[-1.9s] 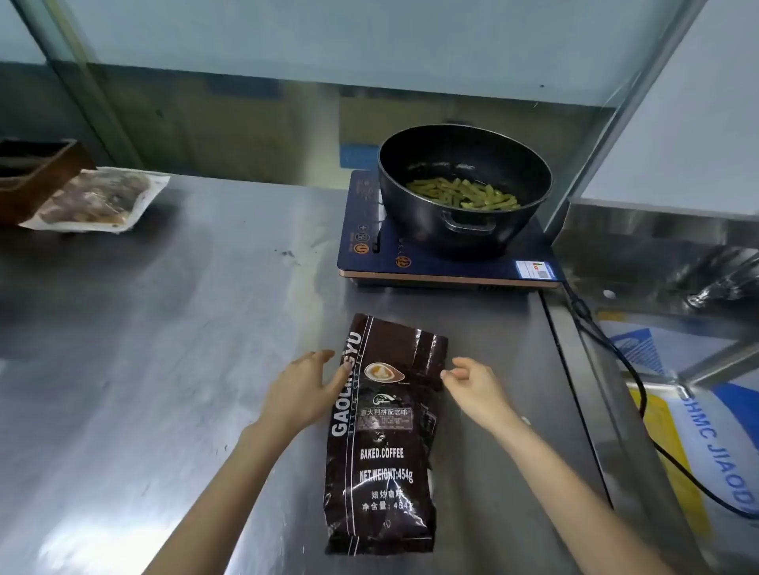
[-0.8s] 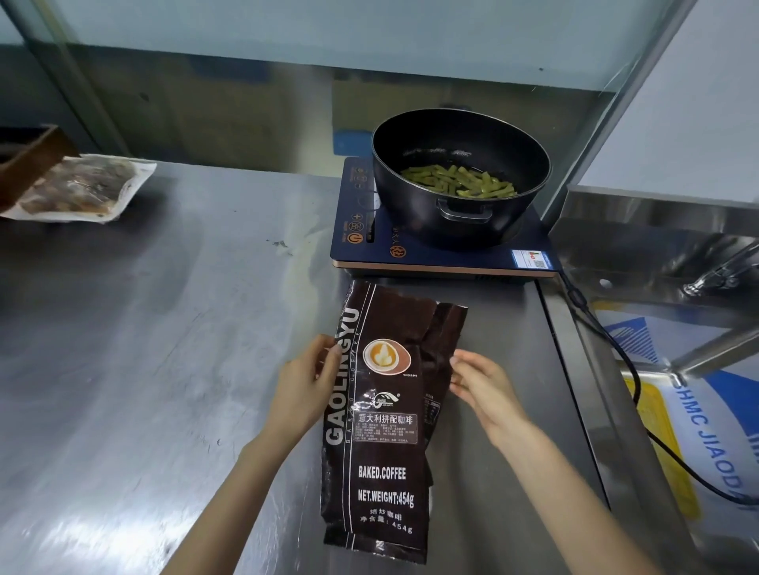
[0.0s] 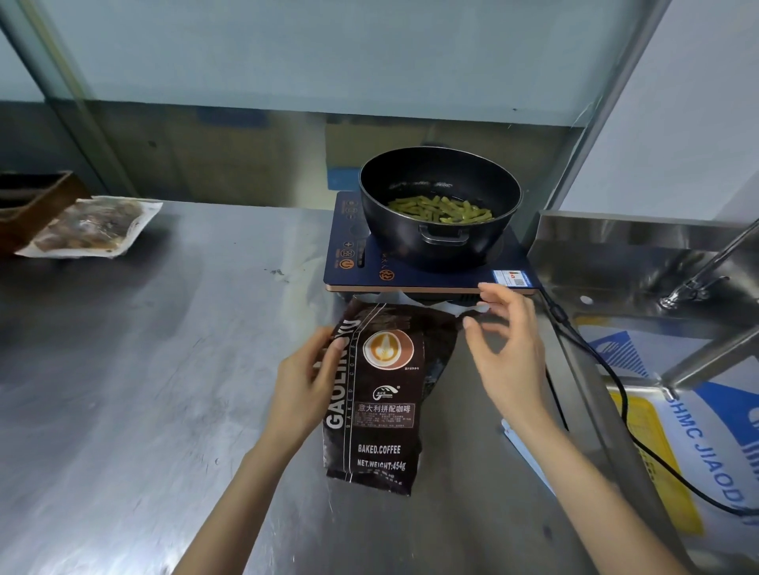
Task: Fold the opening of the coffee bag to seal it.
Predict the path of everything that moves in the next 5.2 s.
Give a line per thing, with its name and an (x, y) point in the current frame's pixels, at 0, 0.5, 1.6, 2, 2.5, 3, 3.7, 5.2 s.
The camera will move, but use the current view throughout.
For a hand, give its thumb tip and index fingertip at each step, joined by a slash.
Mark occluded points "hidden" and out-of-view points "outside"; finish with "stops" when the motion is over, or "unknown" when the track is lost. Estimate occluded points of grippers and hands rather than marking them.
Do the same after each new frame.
dark brown coffee bag: (384, 395) (383, 400) (396, 383) (395, 384) (397, 388) (393, 415) (395, 422) (413, 441)
left hand: (340, 337)/(350, 347) (340, 343)/(351, 350) (354, 347)/(367, 353) (354, 346)/(364, 353) (346, 340)/(357, 334) (341, 349)/(358, 351) (362, 364)/(366, 345) (379, 387)/(386, 382)
right hand: (463, 320)/(472, 290) (454, 316)/(449, 317) (434, 343)/(455, 304) (441, 344)/(442, 333) (445, 346)/(446, 337) (454, 353)/(434, 348) (437, 380)/(440, 338) (486, 391)/(475, 380)

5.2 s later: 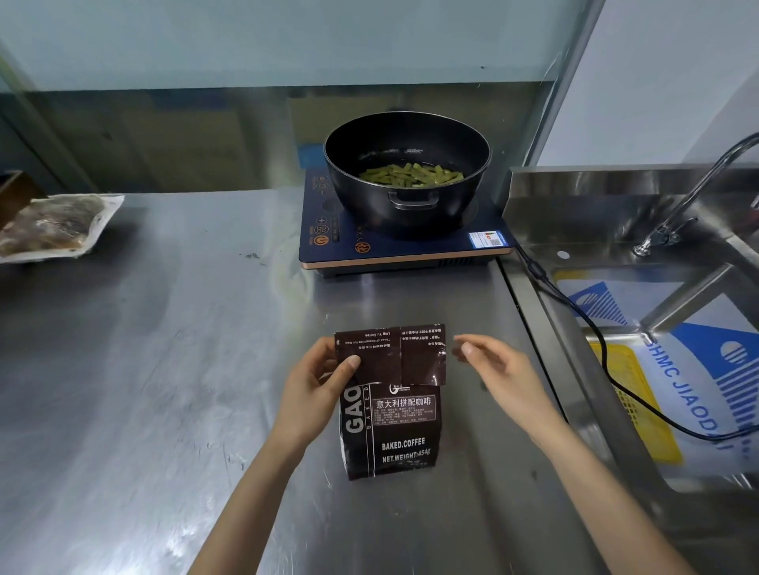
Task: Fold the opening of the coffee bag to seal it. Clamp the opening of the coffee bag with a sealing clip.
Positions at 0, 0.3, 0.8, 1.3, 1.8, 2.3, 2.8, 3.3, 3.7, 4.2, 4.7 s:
light blue sealing clip: hidden (526, 420) (526, 419) (508, 373) (444, 334) (417, 345) (412, 343) (414, 351) (418, 353) (420, 342) (459, 311)
left hand: (357, 355)/(364, 349) (358, 357)/(364, 350) (359, 361)/(365, 352) (361, 353)/(345, 316) (372, 350)/(375, 336) (357, 329)/(380, 325) (348, 321)/(376, 328) (345, 321)/(375, 327) (344, 322)/(373, 327) (348, 323)/(368, 310) (357, 345)/(351, 299)
right hand: (464, 349)/(453, 340) (501, 388)/(502, 366) (515, 417)/(507, 400) (492, 366)/(482, 348) (432, 336)/(414, 316) (404, 347)/(383, 327) (410, 345)/(388, 325) (422, 363)/(425, 352) (455, 371)/(450, 363) (476, 345)/(463, 341) (508, 317)/(498, 313)

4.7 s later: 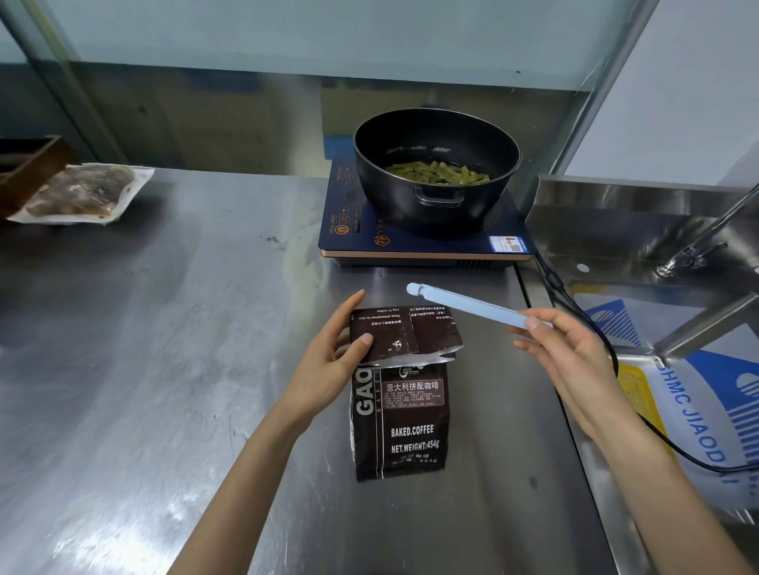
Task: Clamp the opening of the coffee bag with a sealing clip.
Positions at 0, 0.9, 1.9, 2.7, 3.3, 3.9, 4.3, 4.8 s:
light blue sealing clip: (477, 308) (425, 325) (396, 326) (393, 327) (396, 329) (400, 330) stops
left hand: (371, 332)/(369, 287) (371, 343)/(364, 295) (356, 331)/(348, 300) (350, 331)/(356, 317) (349, 329)/(358, 322) (354, 329)/(361, 318) (369, 374)/(365, 367) (369, 382)/(372, 383)
right hand: (524, 319)/(515, 315) (458, 324)/(451, 311) (435, 325)/(429, 309) (360, 326)/(361, 304) (362, 321)/(364, 307) (367, 321)/(369, 311) (370, 322)/(373, 310) (385, 314)/(387, 294)

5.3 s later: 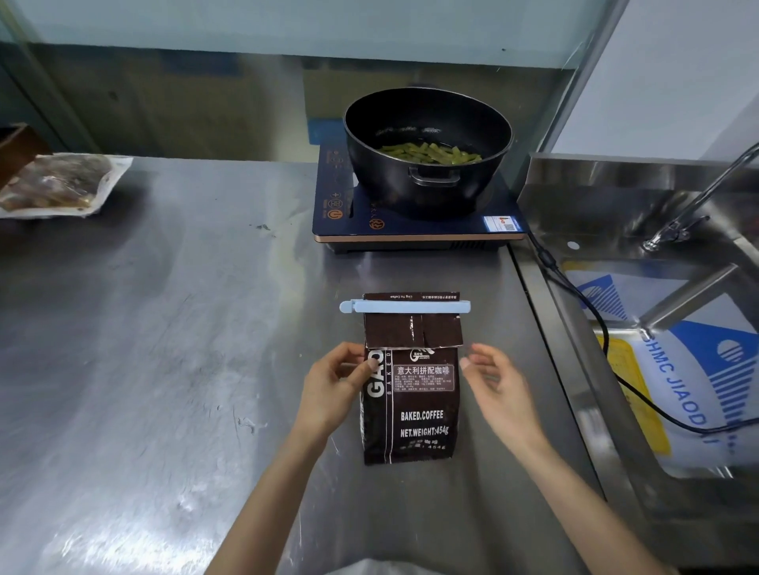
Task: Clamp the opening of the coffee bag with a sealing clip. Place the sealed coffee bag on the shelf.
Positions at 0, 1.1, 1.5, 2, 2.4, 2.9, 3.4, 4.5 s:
dark brown coffee bag: (410, 378) (424, 387) (515, 425) outside outside outside outside hidden
light blue sealing clip: (406, 306) (436, 315) (537, 339) outside outside outside outside hidden
left hand: (377, 359)/(380, 358) (382, 390)/(376, 389) (468, 416)/(467, 412) outside outside outside outside unknown
right hand: (457, 362)/(460, 345) (459, 387)/(462, 373) (558, 429)/(559, 417) outside outside outside outside unknown

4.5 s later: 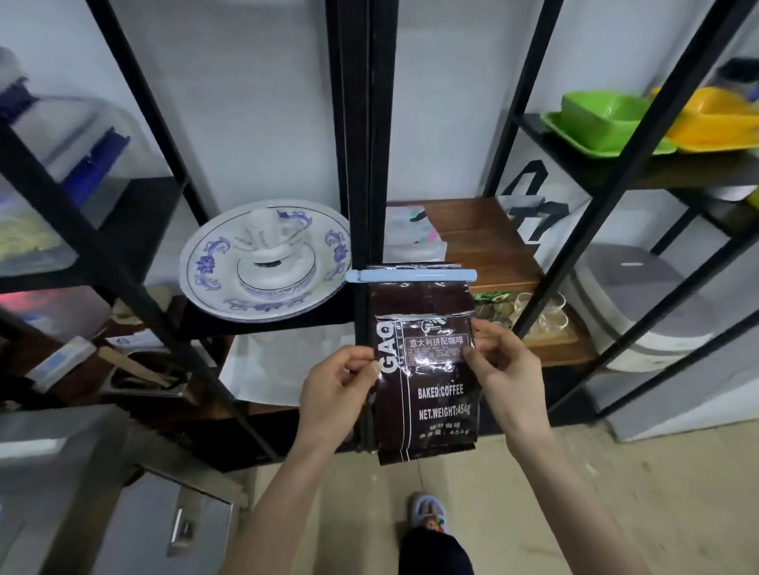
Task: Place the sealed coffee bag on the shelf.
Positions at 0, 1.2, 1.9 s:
dark brown coffee bag: (423, 363) (498, 211) (485, 221)
light blue sealing clip: (412, 275) (486, 146) (470, 170)
left hand: (379, 362)/(384, 356) (466, 207)/(462, 203) (459, 211)/(443, 202)
right hand: (466, 346)/(467, 318) (524, 196)/(521, 173) (496, 204)/(496, 194)

